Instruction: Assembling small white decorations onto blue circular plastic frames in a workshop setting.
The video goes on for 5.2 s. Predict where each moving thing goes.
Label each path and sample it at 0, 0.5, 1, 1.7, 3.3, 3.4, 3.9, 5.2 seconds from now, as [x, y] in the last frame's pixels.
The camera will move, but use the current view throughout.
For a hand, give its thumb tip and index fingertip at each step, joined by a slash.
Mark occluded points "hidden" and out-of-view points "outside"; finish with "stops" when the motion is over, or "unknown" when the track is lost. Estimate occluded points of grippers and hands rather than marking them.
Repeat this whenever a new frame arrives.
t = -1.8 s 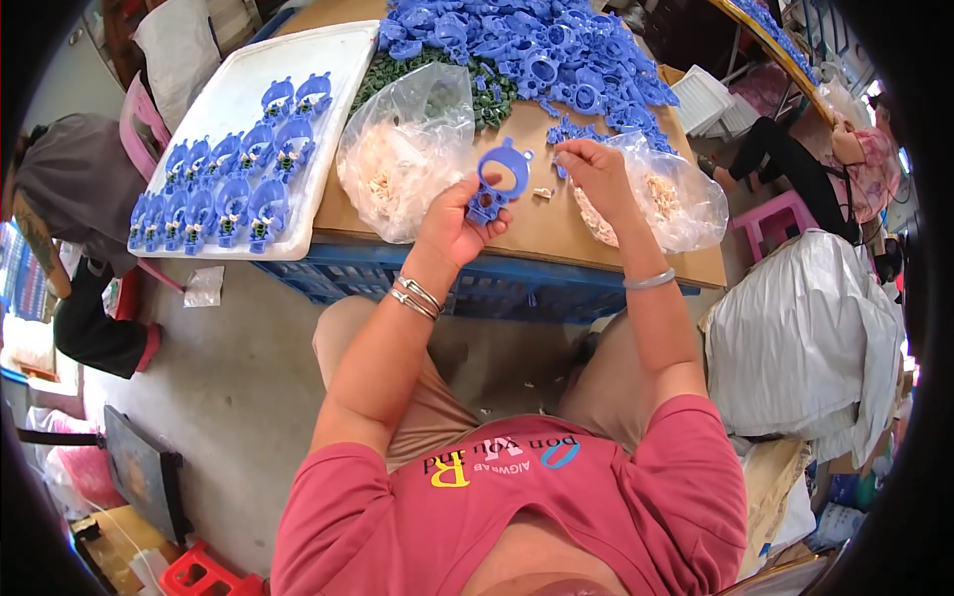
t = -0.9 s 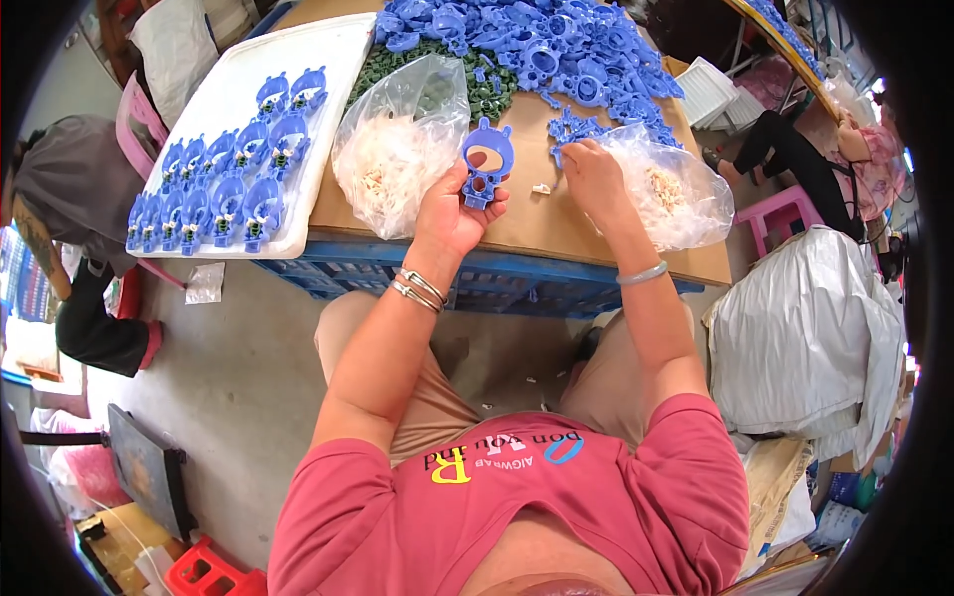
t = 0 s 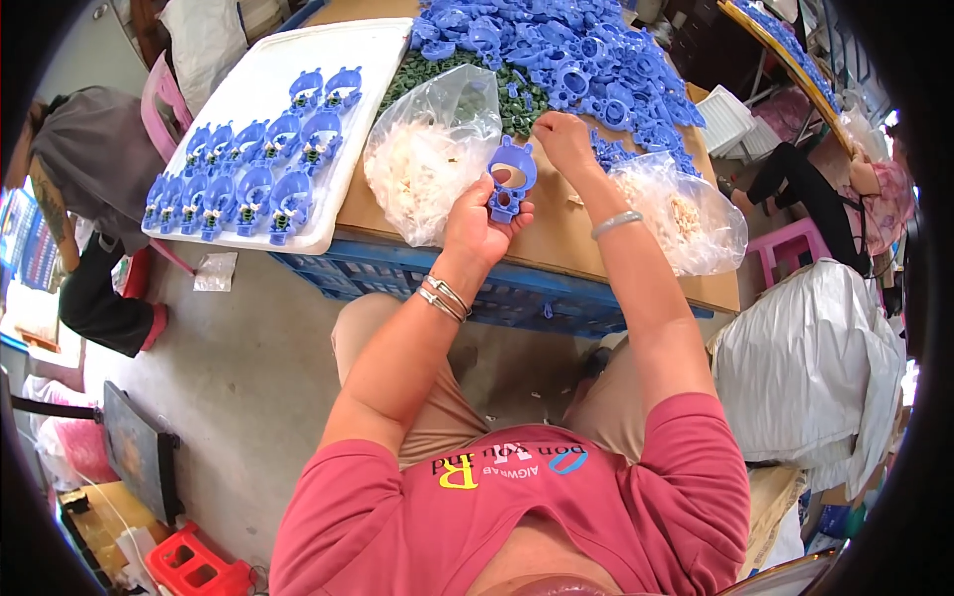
blue bear-shaped plastic frame: [510, 179] [510, 174] [519, 161] [531, 169] [511, 169] [525, 175] [550, 172] [519, 161]
small dark green plastic insert: hidden hidden [525, 188] [529, 196] [506, 189] [518, 198] hidden [517, 184]
left hand: [483, 175]/[505, 174] [481, 172]/[505, 169] [502, 172]/[510, 155] [508, 174]/[528, 161] [485, 169]/[505, 163] [497, 173]/[518, 169] [514, 174]/[534, 168] [494, 166]/[513, 159]
right hand: [535, 129]/[535, 127] [525, 133]/[527, 129] [536, 194]/[539, 173] [545, 198]/[544, 185] [582, 188]/[579, 181] [566, 184]/[562, 174] [436, 183]/[429, 184] [587, 230]/[587, 231]

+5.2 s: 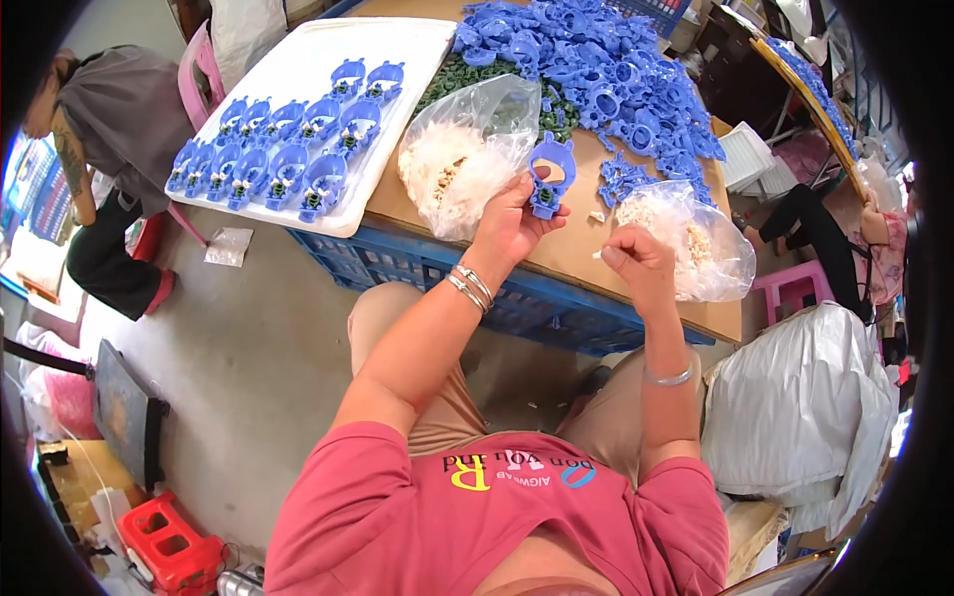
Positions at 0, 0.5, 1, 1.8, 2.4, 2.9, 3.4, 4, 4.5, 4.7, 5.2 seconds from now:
blue bear-shaped plastic frame: [550, 174] [519, 134] [565, 168] [605, 211] [606, 214] [600, 209] [608, 216] [612, 218] [614, 222] [613, 223] [607, 213]
small dark green plastic insert: [546, 197] [520, 157] [559, 192] [573, 220] [583, 242] [585, 235] hidden hidden hidden hidden hidden
small white plastic piece: [598, 255] [520, 244] [610, 201] [599, 217] [591, 228] [593, 229] hidden hidden hidden hidden hidden
left hand: [526, 176]/[545, 172] [500, 150]/[507, 128] [538, 170]/[562, 160] [580, 215]/[599, 202] [581, 216]/[600, 204] [577, 220]/[598, 201] [585, 226]/[606, 212] [585, 232]/[603, 212] [586, 233]/[604, 215] [588, 235]/[604, 217] [585, 222]/[603, 207]
right hand: [607, 248]/[607, 248] [540, 254]/[539, 246] [615, 211]/[613, 207] [601, 232]/[602, 228] [597, 237]/[600, 229] [605, 237]/[606, 233] [608, 239]/[607, 234] [607, 241]/[609, 238] [610, 245]/[613, 244] [607, 245]/[610, 244] [604, 237]/[605, 230]

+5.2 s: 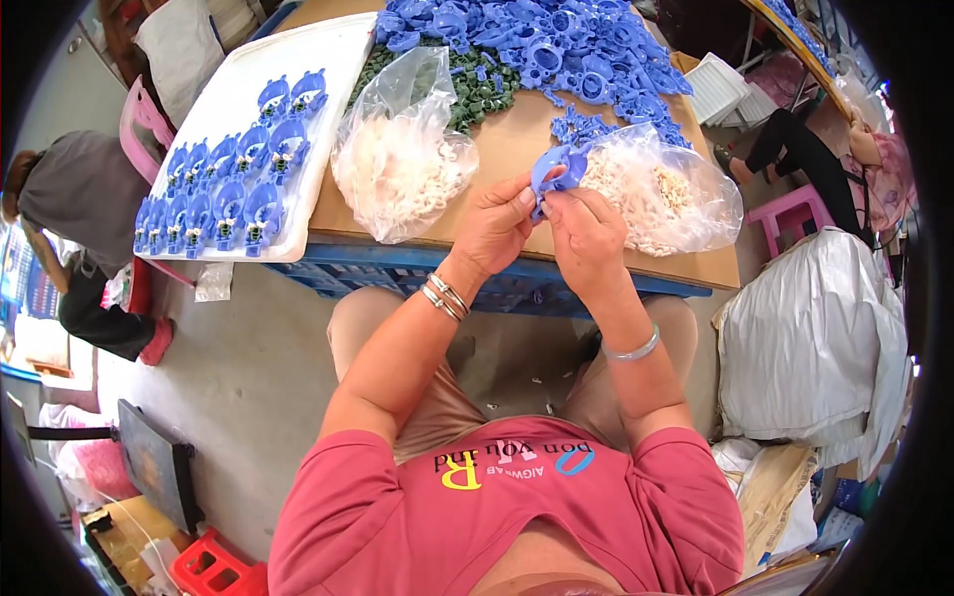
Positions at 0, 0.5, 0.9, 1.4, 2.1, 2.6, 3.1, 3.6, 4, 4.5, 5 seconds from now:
blue bear-shaped plastic frame: [555, 176] [547, 178] [543, 181] [517, 169] [512, 163] [516, 159] [538, 174] [544, 179] stops
small dark green plastic insert: hidden [534, 204] [530, 204] [507, 192] [505, 188] [515, 185] [537, 199] [543, 206] [548, 213] [533, 203] [519, 194]
small white plastic piece: hidden [536, 190] [529, 189] [503, 179] [498, 175] [506, 176] [528, 193] [537, 199] stops
small white plastic piece: hidden hidden hidden hidden hidden hidden [561, 196] [557, 193] [560, 197] [558, 194] [537, 185]
left hand: [531, 190]/[551, 169] [522, 178]/[546, 174] [516, 177]/[539, 181] [487, 168]/[511, 168] [482, 165]/[507, 162] [492, 168]/[512, 160] [514, 185]/[531, 168] [521, 192]/[536, 173] [530, 199]/[542, 179] [529, 201]/[542, 178] [523, 193]/[538, 175]
right hand: [555, 203]/[554, 196] [556, 195]/[557, 191] [552, 193]/[551, 185] [667, 164]/[669, 157] [662, 183]/[660, 184] [683, 166]/[676, 158] [577, 196]/[574, 187] [573, 201]/[572, 189] [564, 207]/[571, 203] [563, 204]/[568, 201] [553, 198]/[579, 177]

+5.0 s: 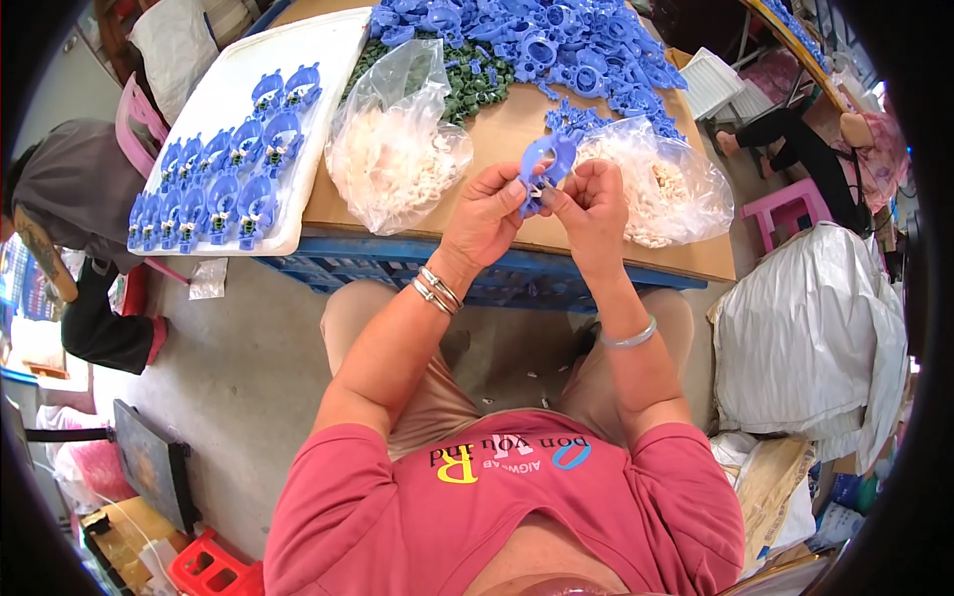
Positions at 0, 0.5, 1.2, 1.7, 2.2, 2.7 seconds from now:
blue bear-shaped plastic frame: [546, 171] [504, 149] [524, 146] [514, 144] [525, 159] [537, 170]
small white plastic piece: [534, 192] [494, 168] [516, 163] [504, 161] [510, 168] hidden
small white plastic piece: [533, 177] [511, 168] [530, 164] [520, 163] [531, 176] hidden
left hand: [519, 184]/[534, 166] [493, 155]/[515, 147] [498, 155]/[519, 147] [485, 153]/[508, 145] [493, 157]/[519, 155] [517, 175]/[533, 168]
right hand: [549, 189]/[575, 168] [825, 430]/[796, 467] [724, 571]/[718, 565] [647, 560]/[630, 551] [553, 186]/[550, 162] [535, 191]/[567, 138]

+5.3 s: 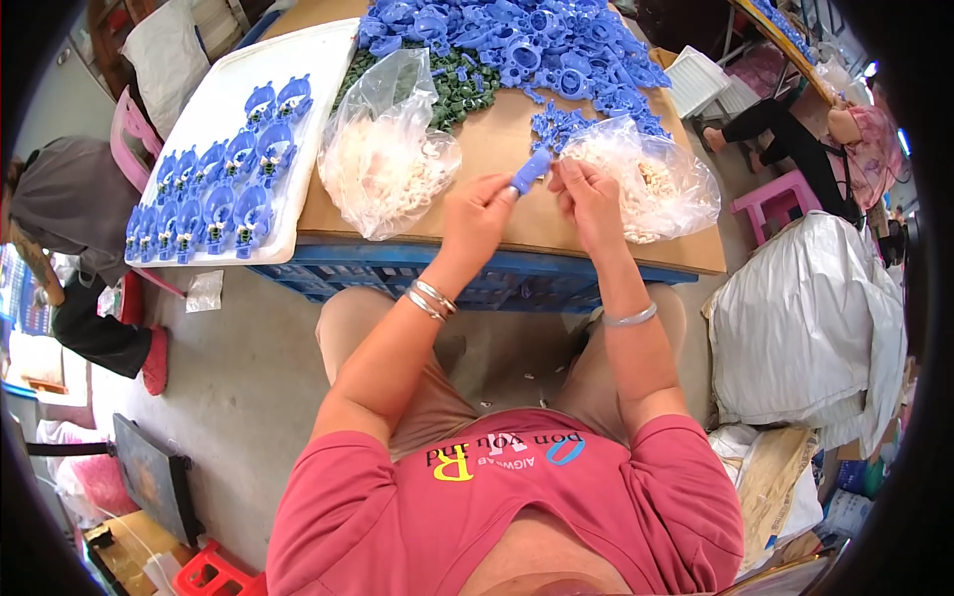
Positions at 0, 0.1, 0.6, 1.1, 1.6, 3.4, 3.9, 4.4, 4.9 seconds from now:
blue bear-shaped plastic frame: [531, 171] [507, 164] [491, 151] [489, 151] [538, 186] [490, 156] [468, 144] [479, 149] [501, 158]
small dark green plastic insert: hidden hidden [486, 169] [485, 166] [511, 203] [478, 175] [462, 164] [471, 170] [489, 178]
small blue plastic arm piece: hidden hidden hidden hidden hidden [517, 177] [521, 195] [535, 197] [521, 178]
left hand: [514, 195]/[517, 184] [490, 179]/[496, 172] [463, 162]/[473, 159] [462, 163]/[470, 158] [487, 181]/[511, 185] [457, 167]/[469, 163] [439, 161]/[448, 152] [447, 163]/[459, 159] [466, 170]/[479, 162]
right hand: [563, 163]/[558, 170] [572, 145]/[569, 144] [539, 123]/[541, 118] [548, 107]/[548, 100] [535, 181]/[530, 175] [536, 174]/[528, 166] [534, 184]/[536, 183] [538, 200]/[527, 181] [531, 179]/[534, 153]

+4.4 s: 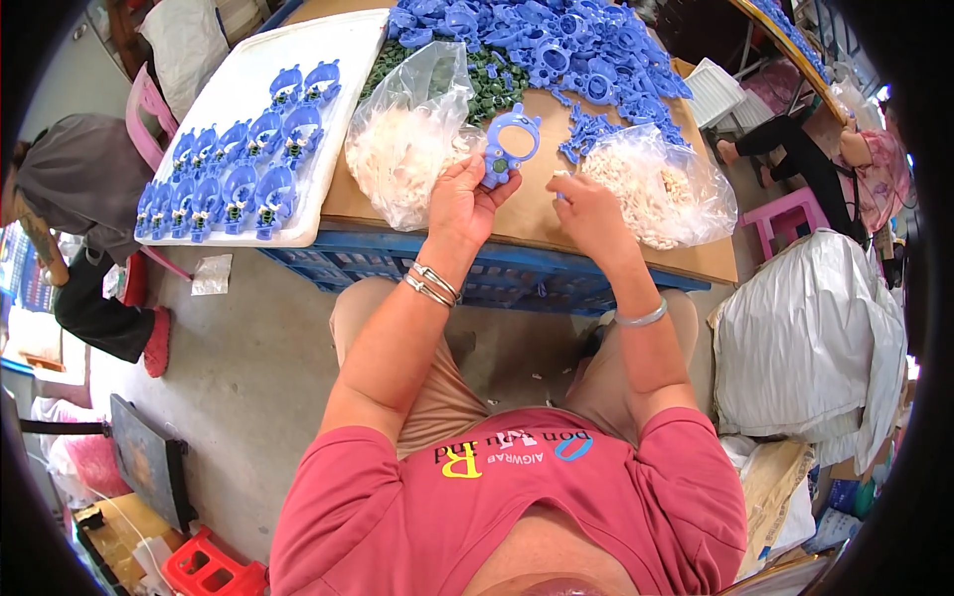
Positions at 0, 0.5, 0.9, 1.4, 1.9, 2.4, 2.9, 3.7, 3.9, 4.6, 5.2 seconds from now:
blue bear-shaped plastic frame: [508, 146] [530, 156] [532, 156] [537, 155] [543, 159] [520, 155] [516, 148] [521, 147] [523, 146] [526, 159] [526, 153]
small dark green plastic insert: [499, 165] [518, 175] [522, 176] [518, 177] [514, 177] [510, 178] [510, 169] [512, 169] [513, 169] [514, 178] hidden
small blue plastic arm piece: [560, 197] [551, 177] [545, 178] [546, 177] [551, 179] [529, 174] [530, 165] hidden hidden hidden hidden
left hand: [476, 157]/[488, 154] [496, 165]/[508, 159] [502, 167]/[513, 159] [507, 167]/[514, 157] [511, 172]/[521, 163] [493, 169]/[500, 162] [487, 161]/[497, 155] [492, 158]/[500, 153] [494, 160]/[503, 153] [499, 162]/[508, 161] [501, 161]/[510, 157]
right hand: [563, 200]/[553, 181] [560, 179]/[565, 153] [552, 181]/[560, 154] [551, 182]/[566, 158] [553, 185]/[568, 163] [563, 162]/[568, 141] [578, 131]/[565, 127] [556, 169]/[552, 162] [562, 168]/[555, 162] [557, 171]/[553, 169] [548, 170]/[547, 162]

